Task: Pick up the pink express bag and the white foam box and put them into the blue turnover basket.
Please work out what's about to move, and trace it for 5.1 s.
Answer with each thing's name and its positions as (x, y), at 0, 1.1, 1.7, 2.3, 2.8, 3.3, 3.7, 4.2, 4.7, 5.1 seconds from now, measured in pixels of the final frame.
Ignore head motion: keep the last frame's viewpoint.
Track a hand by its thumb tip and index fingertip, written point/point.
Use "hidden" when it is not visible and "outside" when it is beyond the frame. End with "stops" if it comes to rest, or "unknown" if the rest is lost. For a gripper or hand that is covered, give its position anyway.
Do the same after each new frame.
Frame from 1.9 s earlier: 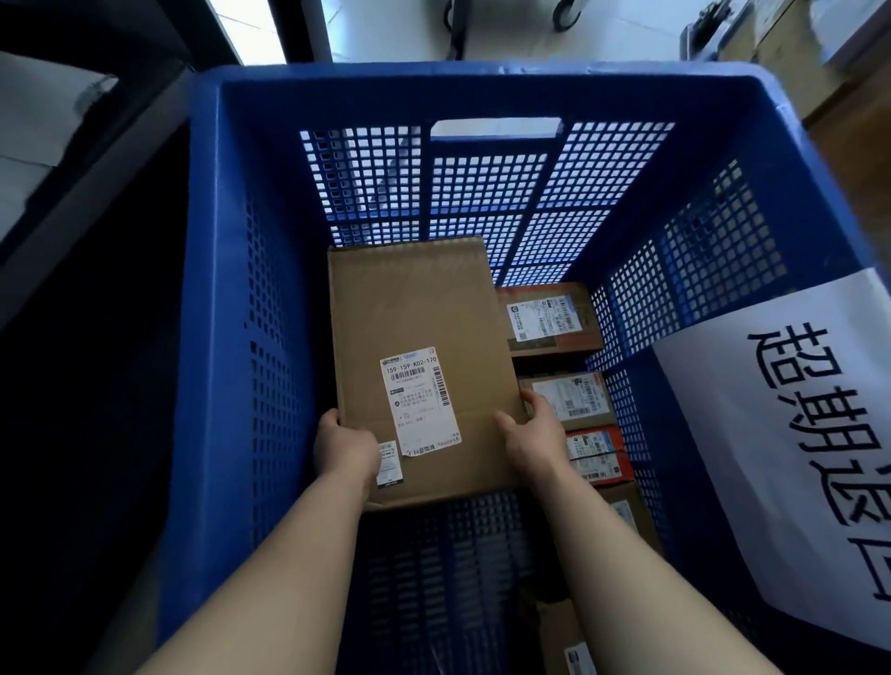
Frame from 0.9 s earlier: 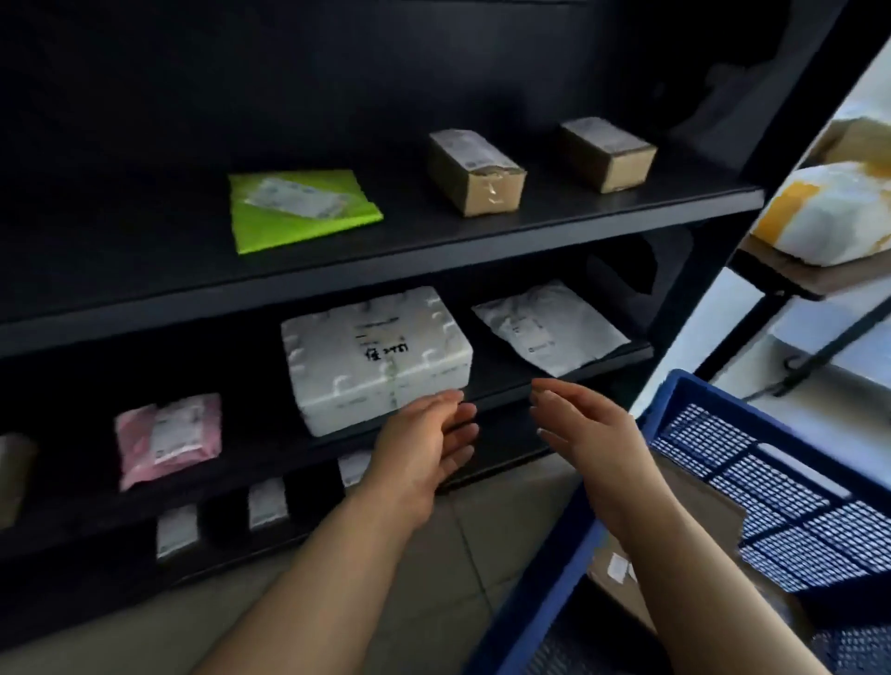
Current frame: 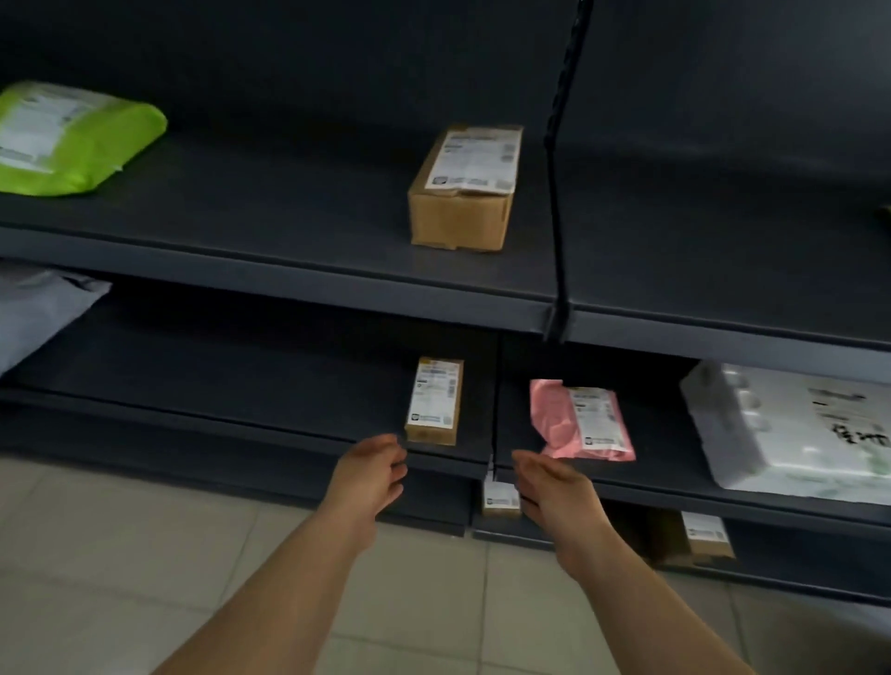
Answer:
small brown box with white label: (436, 399) (420, 424) (432, 404) (420, 393) (420, 393) (420, 393) (420, 393) (420, 393) (420, 393) hidden
pink express bag: (582, 420) (582, 420) (582, 420) (573, 418) (585, 432) (609, 455) (586, 428) stops
white foam box: (800, 431) (800, 431) (800, 431) (800, 431) (800, 431) (800, 431) (800, 431) (800, 431) (780, 435) (748, 435)
left hand: (398, 449)/(399, 438) (399, 450)/(396, 440) (408, 424)/(406, 411) (509, 429)/(487, 405) (589, 443)/(582, 447) (595, 492)/(581, 469) (580, 461)/(565, 444) (588, 431)/(581, 426) (791, 447)/(749, 429) (788, 440)/(729, 417)
right hand: (518, 463)/(508, 457) (438, 454)/(434, 432) (439, 425)/(438, 411) (584, 426)/(590, 413) (623, 457)/(622, 452) (667, 492)/(675, 476) (639, 469)/(632, 451) (668, 467)/(660, 448) outside outside

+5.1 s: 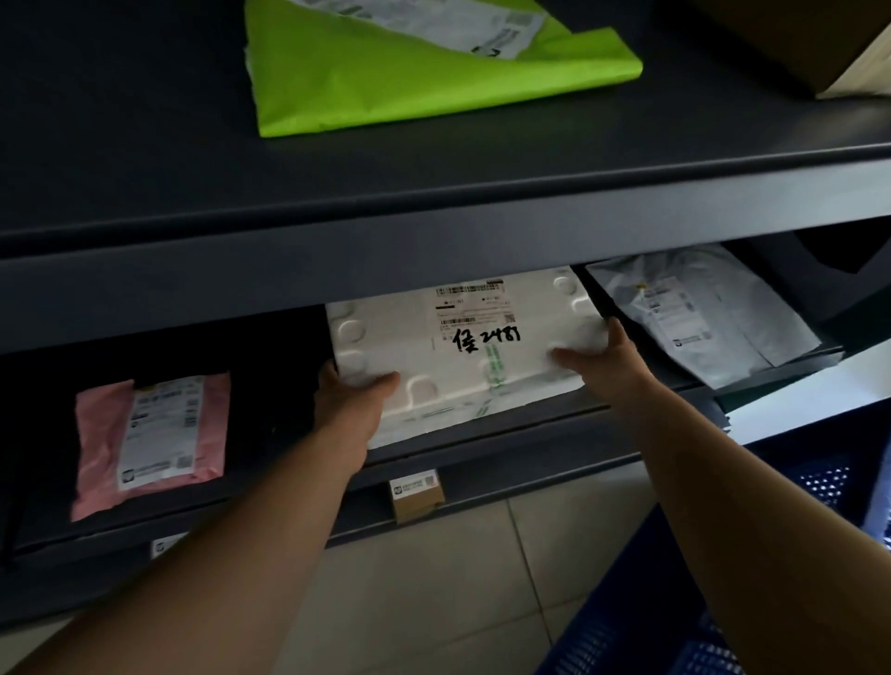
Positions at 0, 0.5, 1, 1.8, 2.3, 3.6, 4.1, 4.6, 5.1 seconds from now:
white foam box: (466, 345) (458, 394) (464, 445) (464, 427) (611, 441) outside outside outside outside
left hand: (401, 372)/(352, 358) (393, 451)/(314, 412) (377, 492)/(298, 433) (368, 465)/(299, 414) (470, 449)/(421, 385) outside outside outside outside
right hand: (545, 351)/(597, 322) (563, 431)/(616, 429) (577, 516)/(618, 530) (589, 496)/(637, 497) outside/(880, 603) outside outside outside outside

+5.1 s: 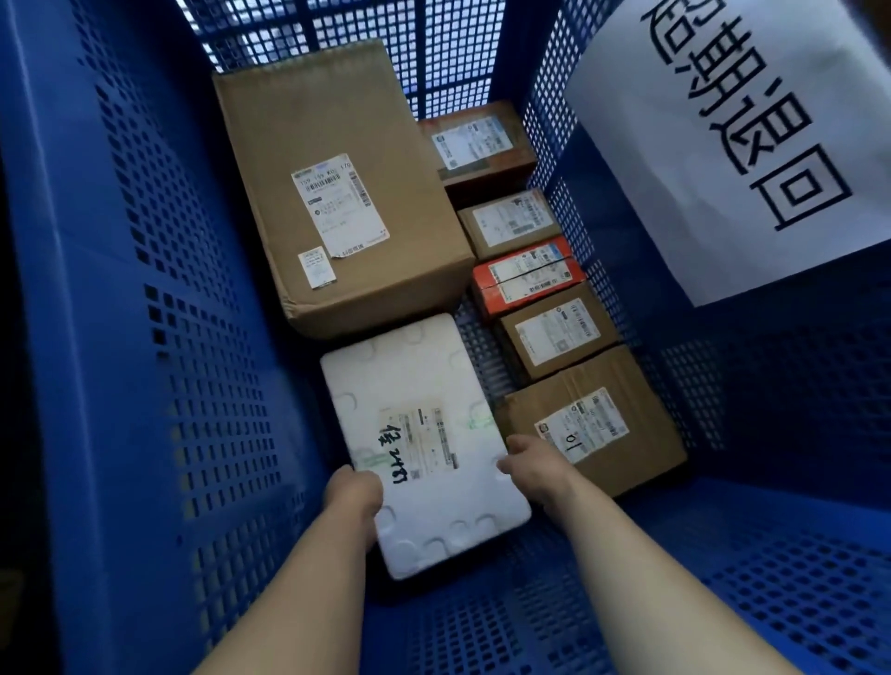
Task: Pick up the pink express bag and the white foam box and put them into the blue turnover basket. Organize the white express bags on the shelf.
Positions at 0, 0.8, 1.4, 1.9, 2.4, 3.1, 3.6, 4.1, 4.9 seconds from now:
white foam box: (425, 443) (359, 351) (359, 351) (359, 351) (359, 351) (359, 351) (359, 351) (359, 351) hidden
left hand: (367, 489)/(379, 475) outside outside outside outside outside outside outside unknown
right hand: (507, 466)/(507, 451) outside outside outside outside outside outside outside unknown

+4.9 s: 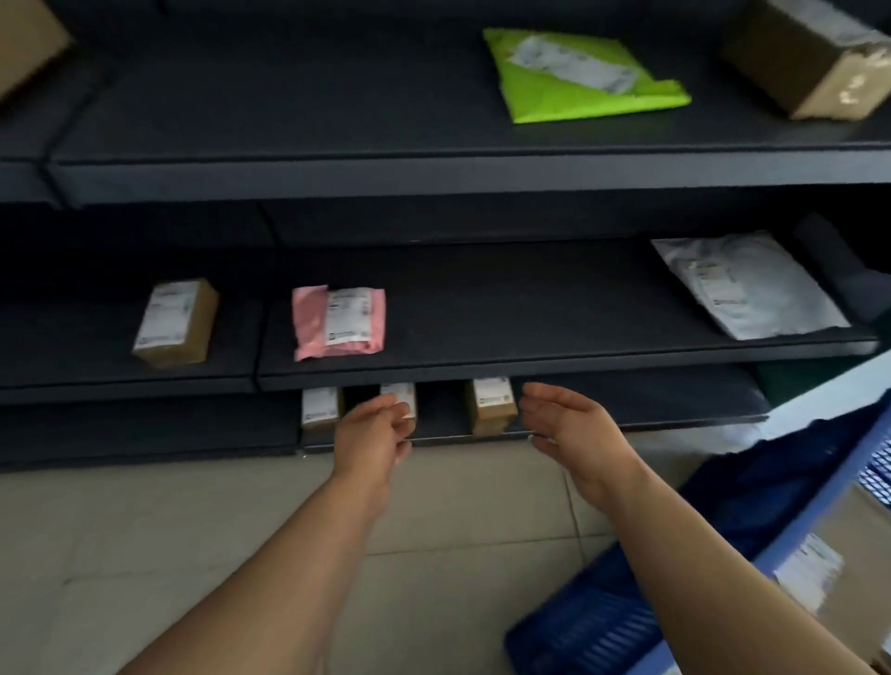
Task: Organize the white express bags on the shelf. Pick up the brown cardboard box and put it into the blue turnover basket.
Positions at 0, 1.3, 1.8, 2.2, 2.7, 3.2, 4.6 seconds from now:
left hand: (399, 414)/(401, 397) (289, 423)/(293, 415) (295, 426)/(299, 421) (294, 435)/(301, 427) (293, 412)/(295, 403) (322, 390)/(322, 377) (373, 424)/(377, 407)
right hand: (531, 408)/(519, 392) (332, 417)/(339, 409) (332, 422)/(330, 414) (332, 441)/(333, 431) (325, 416)/(330, 402) (403, 397)/(412, 386) (409, 427)/(407, 415)

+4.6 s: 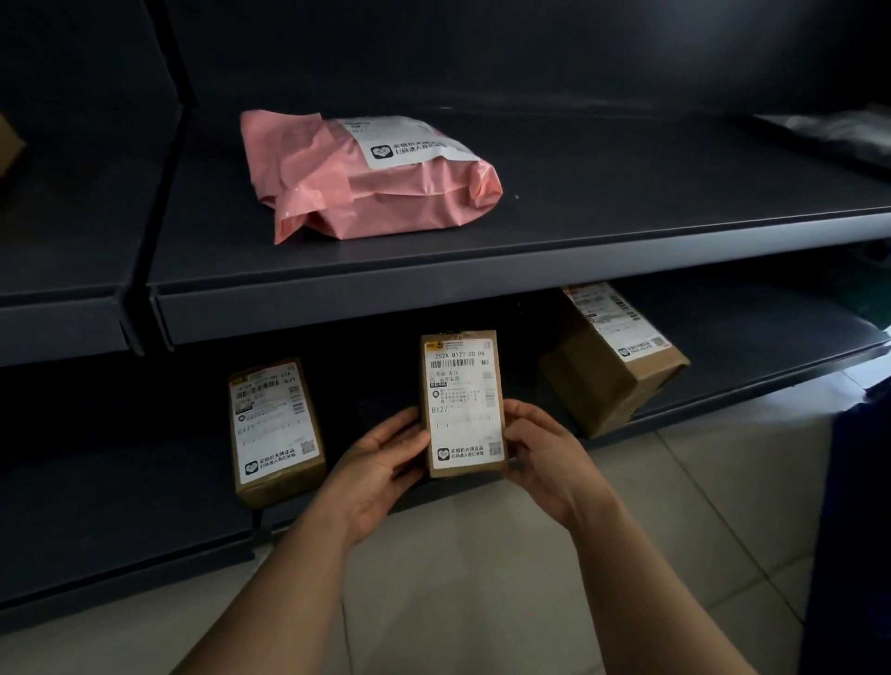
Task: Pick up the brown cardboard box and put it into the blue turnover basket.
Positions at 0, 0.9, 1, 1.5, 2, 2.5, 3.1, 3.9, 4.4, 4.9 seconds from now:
small brown box with white label: (464, 404) (444, 391) (444, 391) (444, 391) (444, 391) (444, 391) (444, 391) (444, 391) hidden hidden
tall narrow brown cardboard box: (615, 353) (615, 353) (615, 353) (606, 367) (601, 418) (604, 422) (612, 398) outside hidden hidden
left hand: (431, 440)/(425, 409) (402, 388)/(385, 368) (433, 364)/(425, 340) (591, 360)/(592, 354) (580, 462)/(565, 412) (571, 478)/(576, 420) (584, 424)/(581, 385) outside unknown
right hand: (504, 431)/(491, 411) (540, 387)/(539, 360) (620, 363)/(614, 340) (655, 386)/(635, 384) (646, 469)/(626, 438) (646, 473)/(629, 459) (660, 432)/(625, 421) outside unknown

